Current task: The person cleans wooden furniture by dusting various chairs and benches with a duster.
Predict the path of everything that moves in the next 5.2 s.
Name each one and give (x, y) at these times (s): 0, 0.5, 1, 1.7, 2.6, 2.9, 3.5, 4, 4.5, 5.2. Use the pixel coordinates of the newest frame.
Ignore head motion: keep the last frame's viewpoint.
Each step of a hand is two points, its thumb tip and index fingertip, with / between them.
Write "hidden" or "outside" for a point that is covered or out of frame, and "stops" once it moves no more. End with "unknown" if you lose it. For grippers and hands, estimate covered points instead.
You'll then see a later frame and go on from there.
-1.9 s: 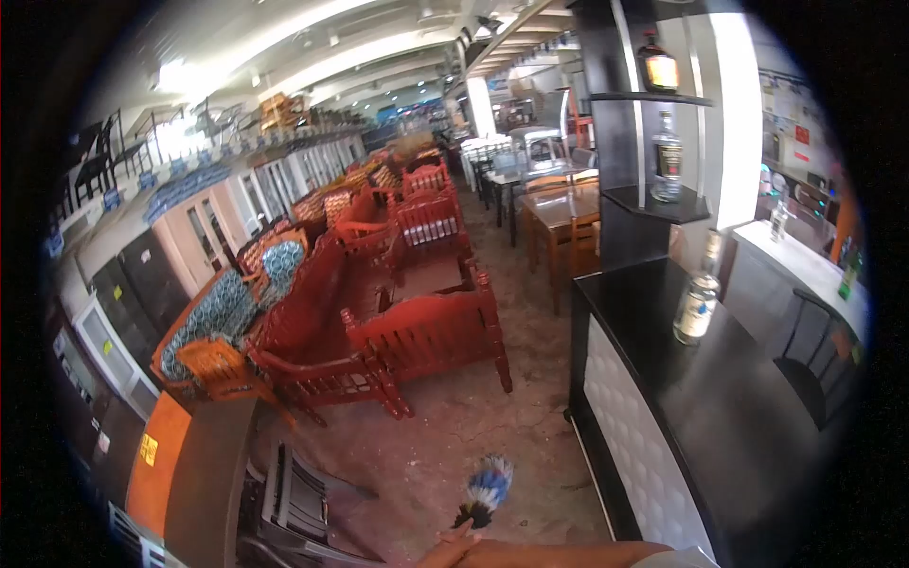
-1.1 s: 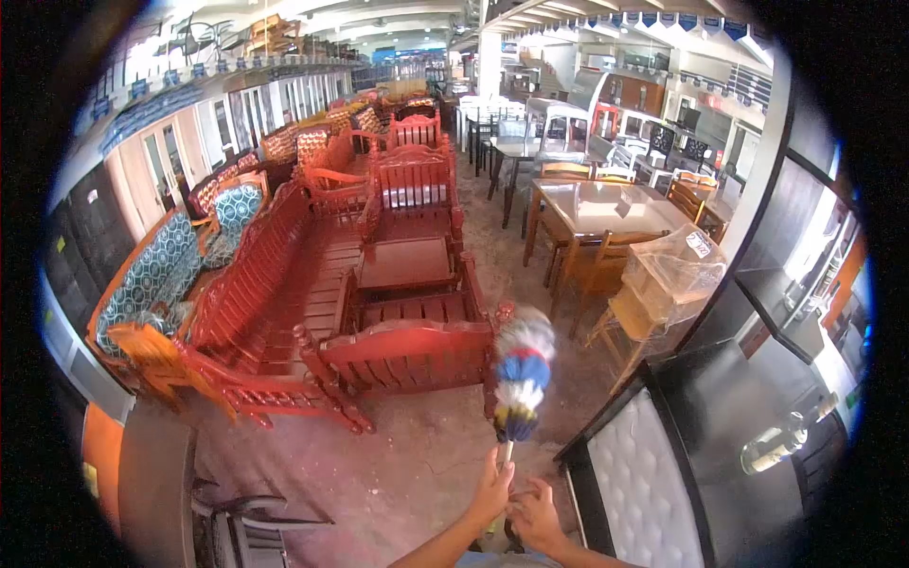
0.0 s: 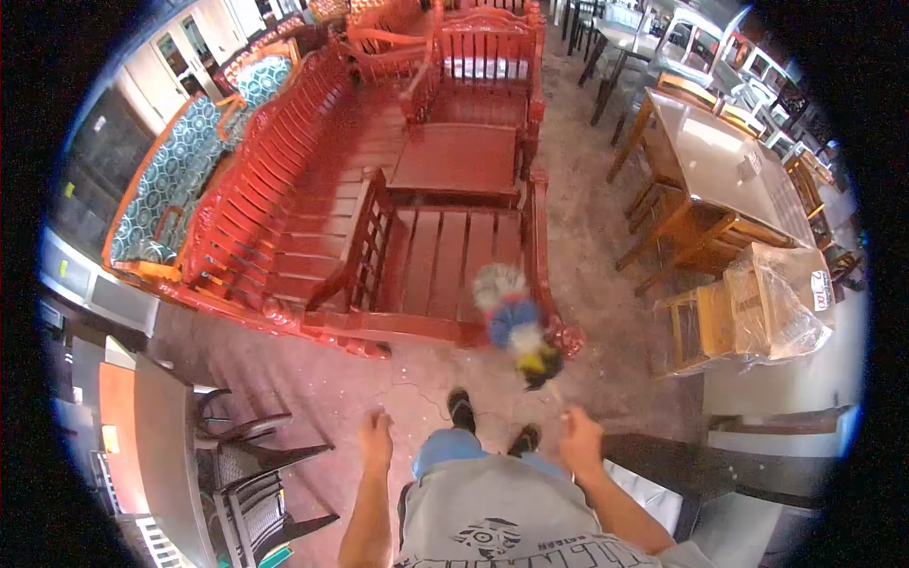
multicolored feather duster: (521, 334) (580, 337) (578, 272) (522, 238) (527, 306) (506, 184) (589, 191) (559, 254) (547, 211) (551, 241)
left hand: (383, 416)/(385, 411) (470, 298)/(471, 291) (583, 323)/(575, 307) (461, 284)/(456, 279) (456, 290)/(449, 287) (455, 288)/(451, 286) (514, 231)/(506, 232) (552, 200)/(535, 196) stops
right hand: (566, 418)/(568, 408) (623, 416)/(621, 415) (640, 291)/(639, 292) (559, 228)/(564, 230) (535, 263)/(537, 262) (524, 179)/(529, 180) (599, 237)/(598, 239) (560, 283)/(559, 281) (563, 250)/(561, 248) (549, 263)/(548, 263)

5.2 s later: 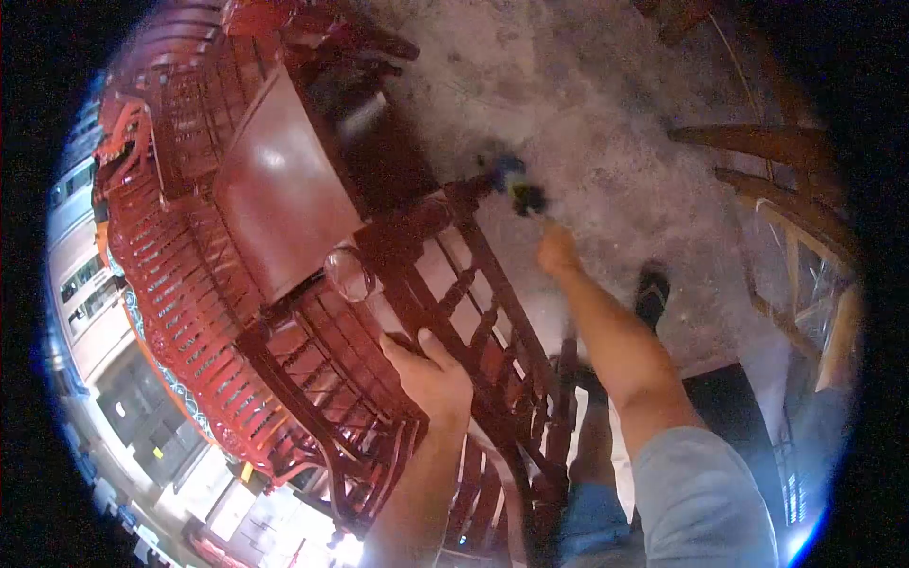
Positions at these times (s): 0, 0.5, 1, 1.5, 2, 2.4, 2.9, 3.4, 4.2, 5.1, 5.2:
multicolored feather duster: (517, 186) (566, 389) (598, 380) (574, 452) (566, 462) (542, 320) (504, 272) (522, 358) (612, 370) (583, 417) (610, 377)
right hand: (533, 249)/(534, 242) (560, 432)/(560, 419) (603, 427)/(605, 418) (600, 511)/(603, 502) (610, 501)/(612, 498) (637, 431)/(636, 420) (602, 310)/(602, 303) (618, 415)/(614, 406) (675, 418)/(675, 414) (670, 429)/(668, 422) (693, 397)/(692, 387)

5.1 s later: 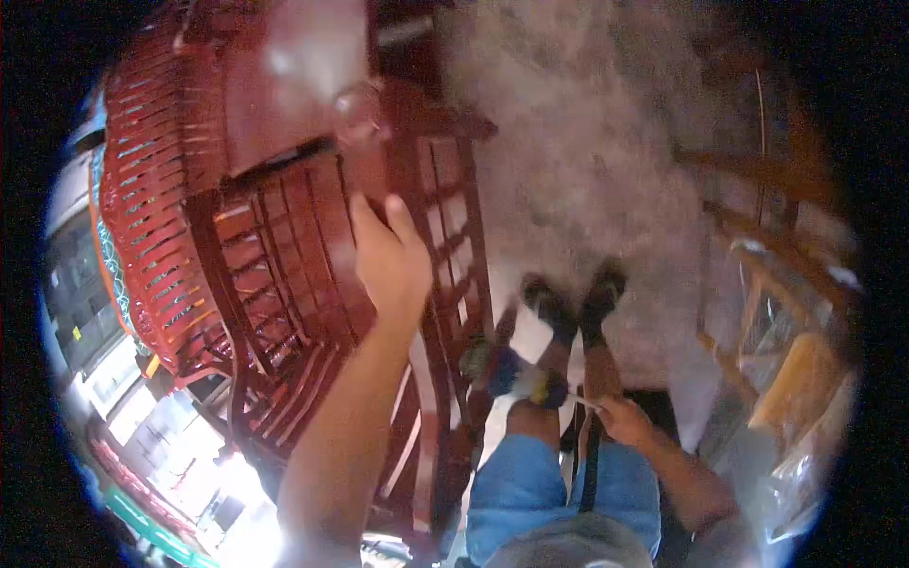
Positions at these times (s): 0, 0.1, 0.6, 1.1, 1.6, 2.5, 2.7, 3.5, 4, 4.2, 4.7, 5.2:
multicolored feather duster: (516, 378) (551, 346) outside (308, 37) (223, 45) (306, 103) (366, 4) (513, 39) (448, 91) (453, 75) (469, 36) outside
left hand: (394, 199)/(355, 194) (395, 201)/(361, 198) (393, 207)/(361, 200) (371, 207)/(349, 200) (371, 206)/(362, 209) (354, 102)/(359, 124) (367, 105)/(369, 127) (333, 105)/(323, 140) (330, 108)/(325, 137) (331, 102)/(322, 135) (327, 96)/(322, 131) (333, 106)/(319, 142)
right hand: (602, 414)/(601, 407) (631, 389)/(631, 380) (540, 21)/(544, 19) (365, 8)/(385, 9) (266, 43)/(272, 44) (326, 14)/(342, 10) outside (585, 47)/(585, 47) (495, 67)/(495, 70) (444, 59)/(447, 61) (439, 58)/(442, 61) (538, 20)/(545, 27)

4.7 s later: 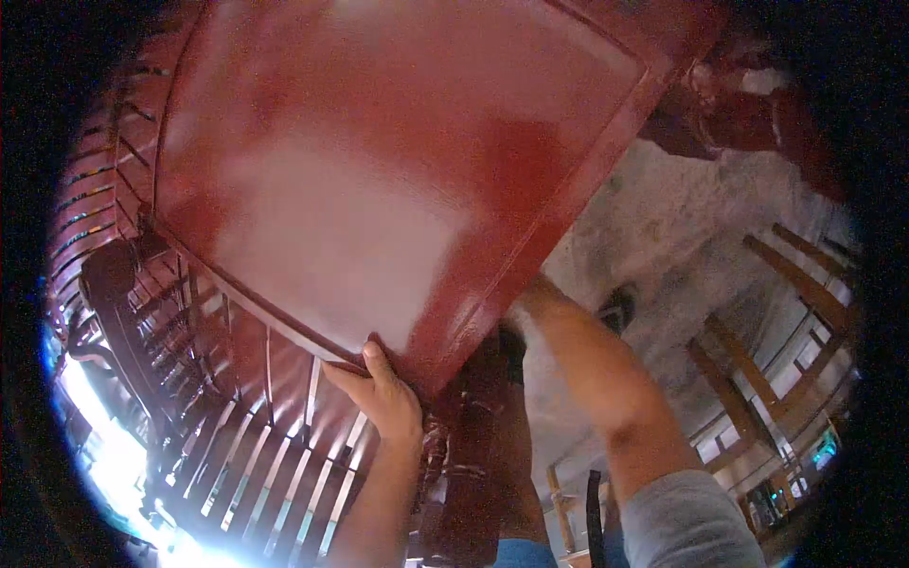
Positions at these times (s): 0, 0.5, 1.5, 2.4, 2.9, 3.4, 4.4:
multicolored feather duster: (567, 244) (625, 220) (422, 361) (389, 526) (255, 422) (372, 447) (165, 277)
left hand: (367, 344)/(329, 340) (366, 344)/(319, 349) (356, 502)/(352, 473) outside (361, 557)/(380, 563) stops
right hand: (512, 226)/(510, 221) (641, 331)/(638, 328) (601, 473)/(616, 465) outside/(549, 545) (275, 447)/(287, 446) (329, 410)/(338, 400) (162, 265)/(167, 239)

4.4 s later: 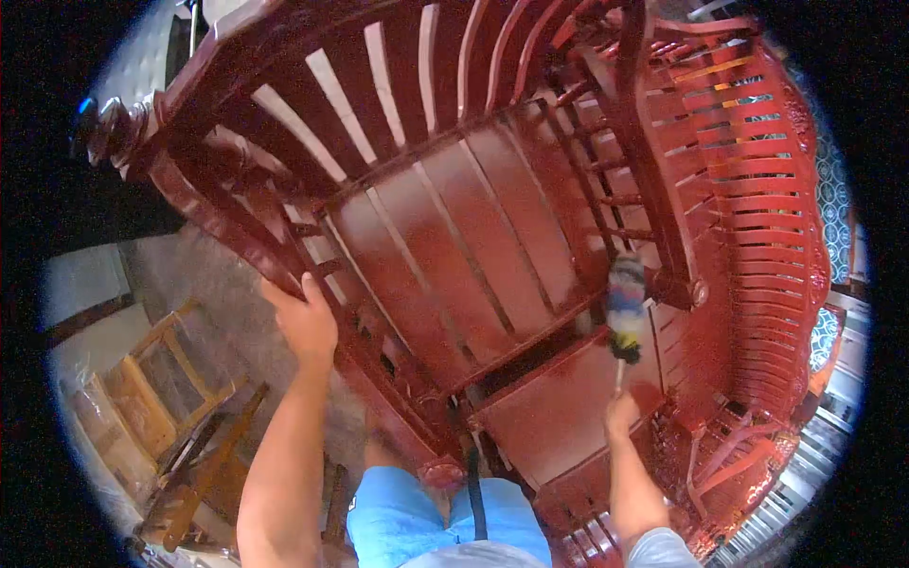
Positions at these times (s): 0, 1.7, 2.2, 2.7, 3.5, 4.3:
multicolored feather duster: (625, 315) (195, 31) outside (379, 104) outside (467, 61)
left hand: (305, 279)/(268, 278) (173, 388)/(178, 391) (107, 294)/(112, 289) (154, 83)/(161, 88) outside outside
right hand: (615, 390)/(614, 395) (234, 280)/(266, 280) (486, 24)/(494, 77) (305, 174)/(298, 181) (323, 22)/(346, 24) (329, 88)/(333, 100)

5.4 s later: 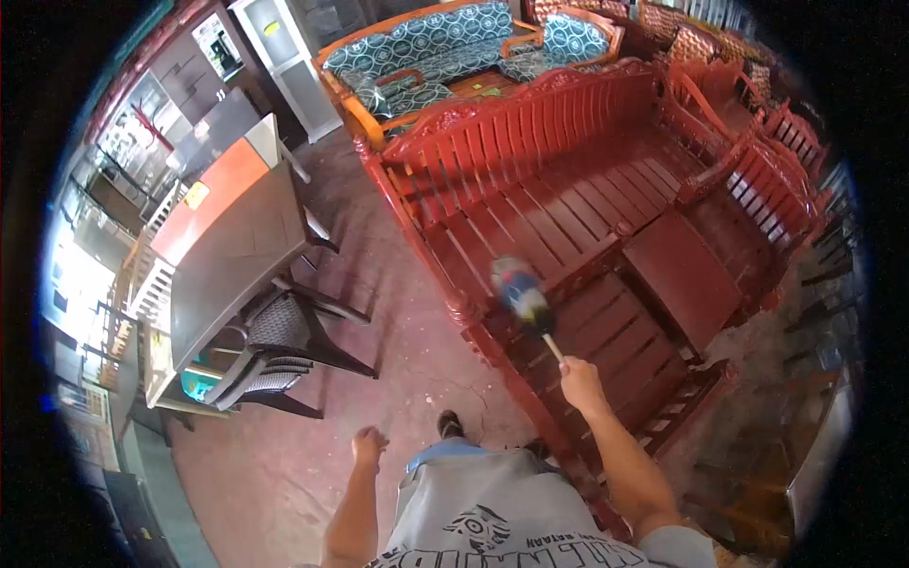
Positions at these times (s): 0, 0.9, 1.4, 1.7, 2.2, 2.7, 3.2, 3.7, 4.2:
multicolored feather duster: (527, 301) (421, 328) (430, 341) (407, 388) (373, 334) (466, 224) (556, 246) (565, 240) (541, 239)
left hand: (377, 430)/(380, 427) (392, 372)/(400, 359) (402, 390)/(409, 379) (387, 406)/(396, 399) (352, 378)/(356, 375) (406, 353)/(418, 342) (360, 378)/(363, 379) (349, 336)/(351, 338) (396, 258)/(392, 260)
right hand: (557, 364)/(559, 365) (508, 390)/(532, 386) (508, 390)/(533, 389) (510, 390)/(535, 387) (474, 390)/(491, 382) (483, 337)/(491, 321) (580, 306)/(579, 304) (602, 264)/(604, 267) (568, 250)/(569, 254)

